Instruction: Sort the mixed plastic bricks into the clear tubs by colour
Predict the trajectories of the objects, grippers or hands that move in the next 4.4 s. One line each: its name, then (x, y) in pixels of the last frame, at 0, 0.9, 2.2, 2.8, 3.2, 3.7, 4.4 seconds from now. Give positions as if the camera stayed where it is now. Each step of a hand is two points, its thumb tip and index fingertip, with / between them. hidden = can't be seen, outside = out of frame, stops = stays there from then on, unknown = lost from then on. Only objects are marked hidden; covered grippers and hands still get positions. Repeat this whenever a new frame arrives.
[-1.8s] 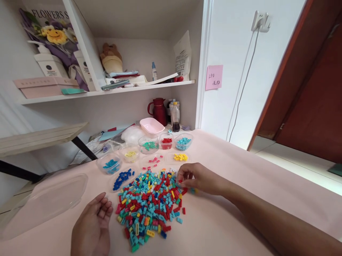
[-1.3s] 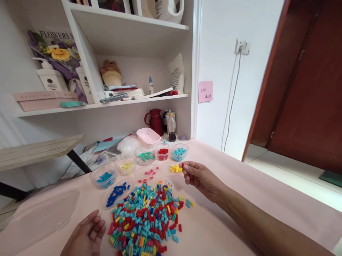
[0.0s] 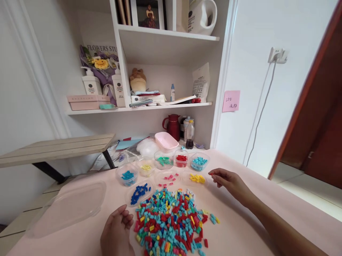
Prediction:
red brick: (210, 174) (183, 148) hidden hidden hidden hidden hidden
light blue brick: hidden hidden hidden hidden hidden (196, 198) (204, 152)
right hand: (213, 176)/(210, 176) (185, 150)/(183, 150) (210, 217)/(202, 210) (207, 203)/(201, 207) (204, 210)/(202, 207) (201, 207)/(198, 203) (204, 157)/(203, 154)

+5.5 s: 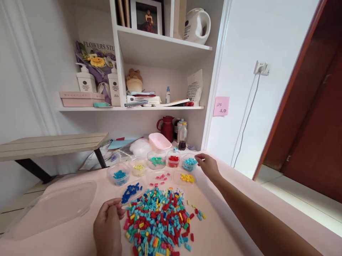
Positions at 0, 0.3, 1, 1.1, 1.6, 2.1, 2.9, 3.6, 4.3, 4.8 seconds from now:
light blue brick: hidden hidden hidden hidden hidden hidden (191, 206) (195, 192) stops
right hand: (198, 160)/(196, 159) (197, 164)/(192, 163) (203, 215)/(197, 209) (200, 212)/(194, 207) (190, 203)/(185, 199) (194, 205)/(192, 202) (193, 210)/(187, 206) (196, 191)/(196, 193) (200, 188)/(199, 187) (200, 194)/(196, 187)

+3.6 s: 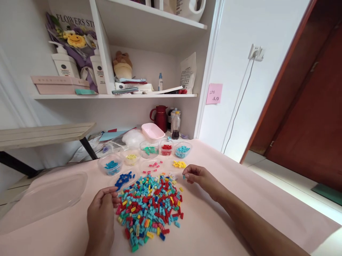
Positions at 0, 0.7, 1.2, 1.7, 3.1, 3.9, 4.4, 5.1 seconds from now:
right hand: (185, 175)/(185, 177) (189, 173)/(188, 172) (189, 178)/(186, 172) (187, 178)/(185, 174) (183, 164)/(181, 165) (187, 194)/(180, 191) (190, 195)/(179, 188) (190, 194)/(186, 190)

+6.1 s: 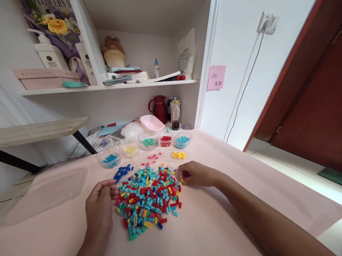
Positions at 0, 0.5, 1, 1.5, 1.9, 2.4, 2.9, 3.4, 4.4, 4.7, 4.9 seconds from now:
pale yellow brick: (183, 181) hidden hidden hidden hidden hidden hidden (184, 184) (162, 159) (137, 141) hidden
left hand: (111, 188)/(113, 182) (111, 187)/(114, 182) (111, 187)/(114, 182) (111, 187)/(114, 182) (109, 190)/(113, 184) (104, 193)/(109, 189) (106, 191)/(111, 185) (107, 191)/(113, 185) (107, 192)/(113, 187) stops
right hand: (188, 184)/(183, 183) (183, 182)/(177, 182) (183, 181)/(177, 182) (185, 183)/(179, 183) (183, 182)/(179, 184) (168, 168)/(170, 170) (181, 175)/(180, 175) (183, 189)/(180, 183) (157, 164)/(158, 161) (134, 145)/(134, 142) (136, 144)/(135, 141)

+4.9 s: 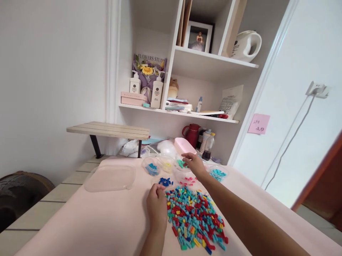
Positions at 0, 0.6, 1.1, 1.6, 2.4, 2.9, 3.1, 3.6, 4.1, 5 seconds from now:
pale yellow brick: hidden hidden (212, 201) (212, 201) (213, 203) (218, 190) (204, 175) hidden hidden hidden
right hand: (185, 160)/(182, 157) (222, 190)/(218, 193) (223, 202)/(214, 199) (226, 205)/(218, 200) (220, 205)/(218, 204) (219, 192)/(219, 191) (204, 176)/(205, 176) (188, 161)/(187, 159) (217, 189)/(214, 193) (228, 206)/(224, 203)

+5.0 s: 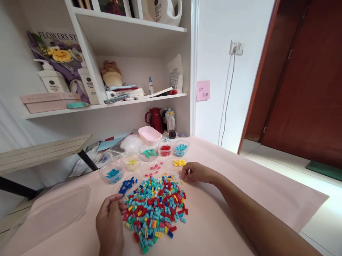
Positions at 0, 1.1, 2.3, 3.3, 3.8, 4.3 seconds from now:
pale yellow brick: hidden hidden (177, 180) (175, 182) (171, 171) hidden
right hand: (187, 181)/(183, 180) (182, 185)/(182, 183) (179, 181)/(177, 184) (176, 182)/(176, 185) (172, 172)/(172, 173) (138, 151)/(138, 150)

